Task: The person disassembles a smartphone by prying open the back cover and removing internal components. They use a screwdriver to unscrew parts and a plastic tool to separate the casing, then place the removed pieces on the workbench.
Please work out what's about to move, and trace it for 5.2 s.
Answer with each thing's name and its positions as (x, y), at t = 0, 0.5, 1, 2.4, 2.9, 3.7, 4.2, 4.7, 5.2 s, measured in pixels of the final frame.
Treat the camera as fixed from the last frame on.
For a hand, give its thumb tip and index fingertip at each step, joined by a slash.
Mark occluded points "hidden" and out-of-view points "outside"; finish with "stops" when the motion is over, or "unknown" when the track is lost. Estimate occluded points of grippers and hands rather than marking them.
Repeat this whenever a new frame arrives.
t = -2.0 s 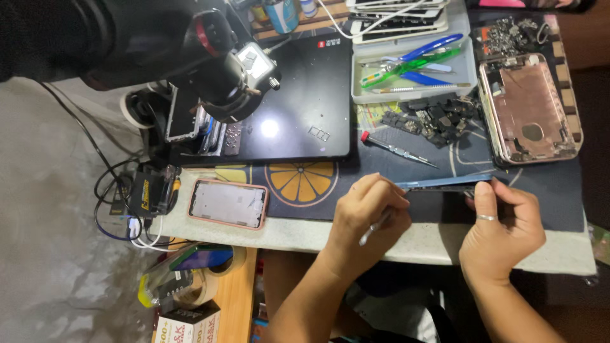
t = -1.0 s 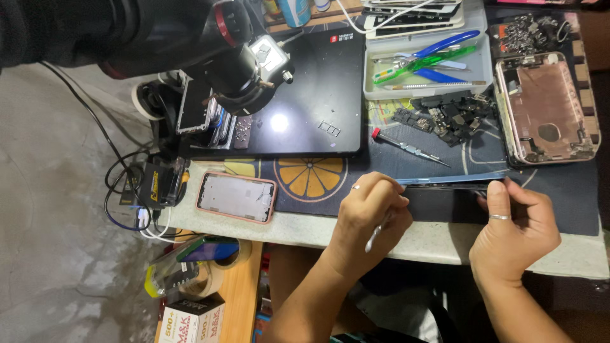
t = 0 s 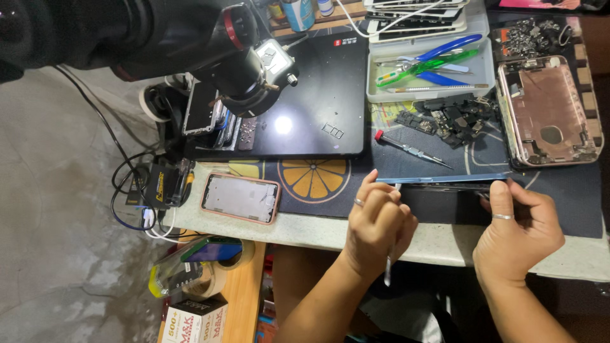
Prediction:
light blue phone back cover: (442, 178) (444, 178) (444, 178) (436, 174) (440, 177) (434, 175) (435, 174) (420, 178) (413, 178)
black smartphone body with battery: (444, 187) (445, 188) (445, 187) (440, 184) (444, 188) (439, 185) (437, 185) (432, 181) (416, 186)
thin metal pry tool: (392, 238) (383, 234) (385, 238) (367, 225) (366, 205) (346, 210) (328, 235) (343, 218) (347, 216)
left hand: (408, 208)/(401, 214) (399, 204)/(398, 196) (401, 210)/(397, 219) (386, 199)/(381, 202) (387, 194)/(378, 194) (373, 198)/(365, 195) (347, 207)/(345, 193) (369, 201)/(355, 182) (369, 198)/(359, 185)
right hand: (497, 188)/(503, 192) (498, 192)/(504, 193) (499, 188)/(504, 193) (495, 188)/(504, 184) (495, 189)/(505, 183) (494, 187)/(503, 184) (492, 187)/(482, 181) (483, 188)/(475, 182) (454, 191)/(446, 182)

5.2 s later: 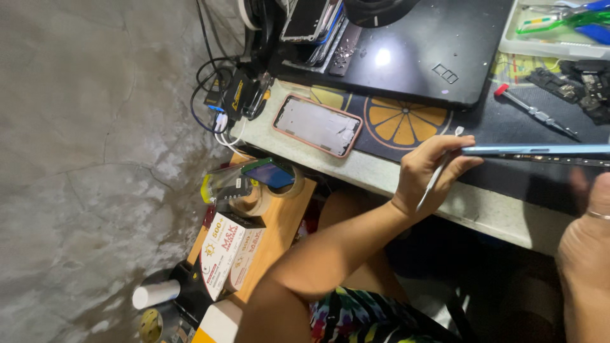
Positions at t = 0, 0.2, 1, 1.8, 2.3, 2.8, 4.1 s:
light blue phone back cover: (543, 150) (554, 148) (574, 156) (588, 173) outside outside outside
black smartphone body with battery: (543, 160) (551, 167) (575, 179) (589, 184) outside outside outside
thin metal pry tool: (438, 173) (443, 173) (469, 160) (485, 140) (541, 165) (582, 182) (501, 126)
left hand: (474, 160)/(466, 143) (477, 173)/(469, 153) (490, 192)/(479, 168) (472, 181)/(469, 143) (489, 178)/(487, 175) (506, 186)/(512, 182) (448, 153)/(428, 127)
right hand: (597, 176)/(584, 166) (588, 171)/(587, 154) (551, 177)/(602, 144) (551, 179)/(607, 166) (558, 176)/outside (557, 181)/outside outside

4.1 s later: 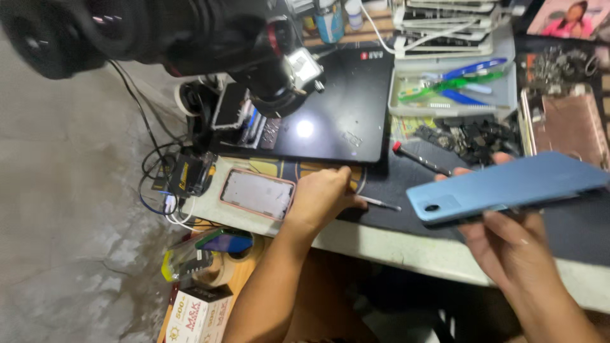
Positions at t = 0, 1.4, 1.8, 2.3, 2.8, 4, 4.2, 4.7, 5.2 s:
light blue phone back cover: (505, 186) (374, 215) (383, 208) (372, 199) (363, 195) (361, 210) (379, 219) (415, 207) (425, 189)
black smartphone body with battery: (510, 206) (383, 223) (398, 214) (401, 210) (410, 205) (408, 218) (414, 244) (428, 242) (439, 225)
thin metal pry tool: (367, 199) (328, 192) stops
left hand: (365, 205)/(345, 185) (374, 214)/(397, 207) (396, 225)/(378, 170) (379, 203)/(385, 172) (346, 190)/(368, 188) (359, 222)/(358, 188) (370, 234)/(378, 200) (394, 218)/(414, 193) (403, 200)/(420, 174)
right hand: (477, 209)/(496, 155) (394, 236)/(371, 227) (420, 208)/(411, 182) (427, 196)/(417, 180) (442, 193)/(428, 183) (450, 198)/(433, 188) (467, 193)/(436, 194) (467, 213)/(467, 194) (462, 253)/(495, 196)

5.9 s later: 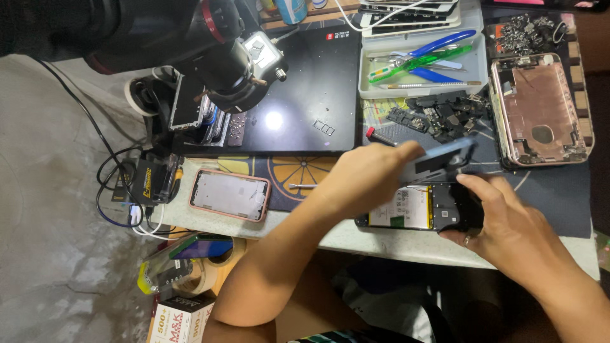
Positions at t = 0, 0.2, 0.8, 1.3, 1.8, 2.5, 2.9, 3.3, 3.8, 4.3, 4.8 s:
light blue phone back cover: (424, 164) (440, 173) (423, 181) (419, 176) (418, 168) (416, 166) (416, 164) (416, 164) (416, 164) (416, 164) (421, 160)
black smartphone body with battery: (416, 207) (419, 207) (407, 211) (407, 211) (407, 211) (407, 211) (407, 211) (406, 213) (408, 212) (398, 212) (402, 216)
red-capped precision screwdriver: (383, 139) (383, 139) (383, 139) (401, 117) (309, 189) (334, 202) (318, 192) (317, 196) (314, 183) (326, 216) (353, 241)
left hand: (393, 172)/(410, 156) (407, 173)/(413, 168) (409, 152)/(414, 142) (380, 125)/(377, 119) (312, 193)/(307, 186) (326, 194)/(333, 183) (313, 187)/(319, 179) (314, 187)/(318, 178) (310, 182)/(312, 170) (337, 208)/(328, 193) (364, 236)/(343, 203)
right hand: (449, 235)/(469, 173) (440, 233)/(467, 183) (475, 195)/(466, 171) (472, 192)/(470, 166) (467, 177)/(477, 145) (463, 183)/(477, 146) (457, 207)/(491, 174) (439, 243)/(457, 200) (437, 242)/(458, 199) (463, 199)/(491, 182) (468, 190)/(481, 173)

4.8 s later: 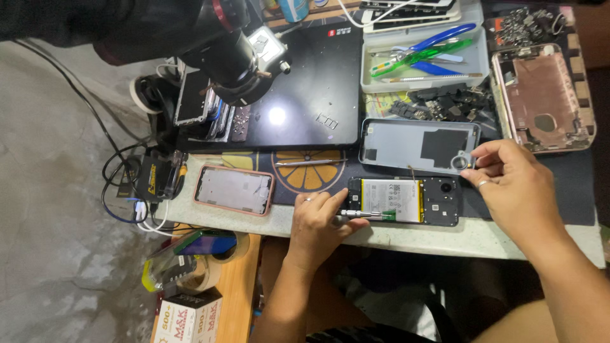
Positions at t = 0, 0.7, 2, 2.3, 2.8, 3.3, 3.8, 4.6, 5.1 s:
black smartphone body with battery: (402, 200) (409, 199) (416, 196) (416, 196) (427, 195) (429, 196) (434, 199) stops
red-capped precision screwdriver: (356, 214) (365, 211) (361, 193) (397, 178) (417, 168) hidden hidden hidden hidden
left hand: (365, 221)/(345, 189) (379, 221)/(352, 181) (353, 202)/(343, 195) (395, 182)/(386, 172) (432, 157)/(430, 139) (444, 164)/(446, 149) (447, 169)/(450, 151) (449, 177)/(467, 155) (449, 172)/(464, 147)
right hand: (466, 173)/(479, 156) (464, 174)/(473, 158) (559, 164)/(575, 177) (502, 179)/(525, 193) (458, 224)/(459, 177) (453, 225)/(453, 174) (451, 227)/(456, 175) stops

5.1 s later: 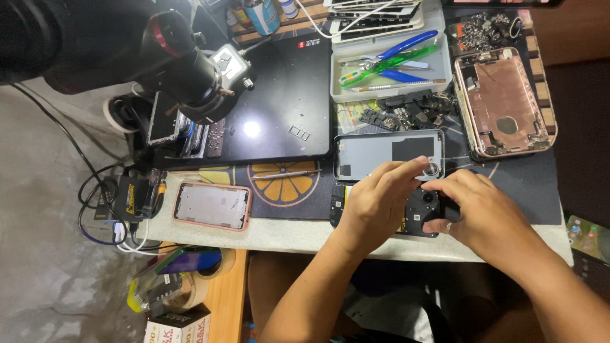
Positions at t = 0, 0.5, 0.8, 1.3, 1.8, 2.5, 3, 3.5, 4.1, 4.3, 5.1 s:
left hand: (414, 182)/(424, 157) (412, 182)/(422, 161) (410, 183)/(423, 162) (407, 185)/(424, 164) (405, 176)/(408, 156) (404, 185)/(422, 162) (403, 186)/(426, 163) (411, 192)/(433, 168) (421, 184)/(426, 165) (420, 184)/(431, 164) (424, 176)/(430, 155)
right hand: (421, 230)/(425, 185) (421, 231)/(424, 185) (420, 230)/(426, 186) (419, 229)/(422, 183) (418, 232)/(412, 188) (418, 233)/(413, 189) (418, 233)/(418, 189) stops

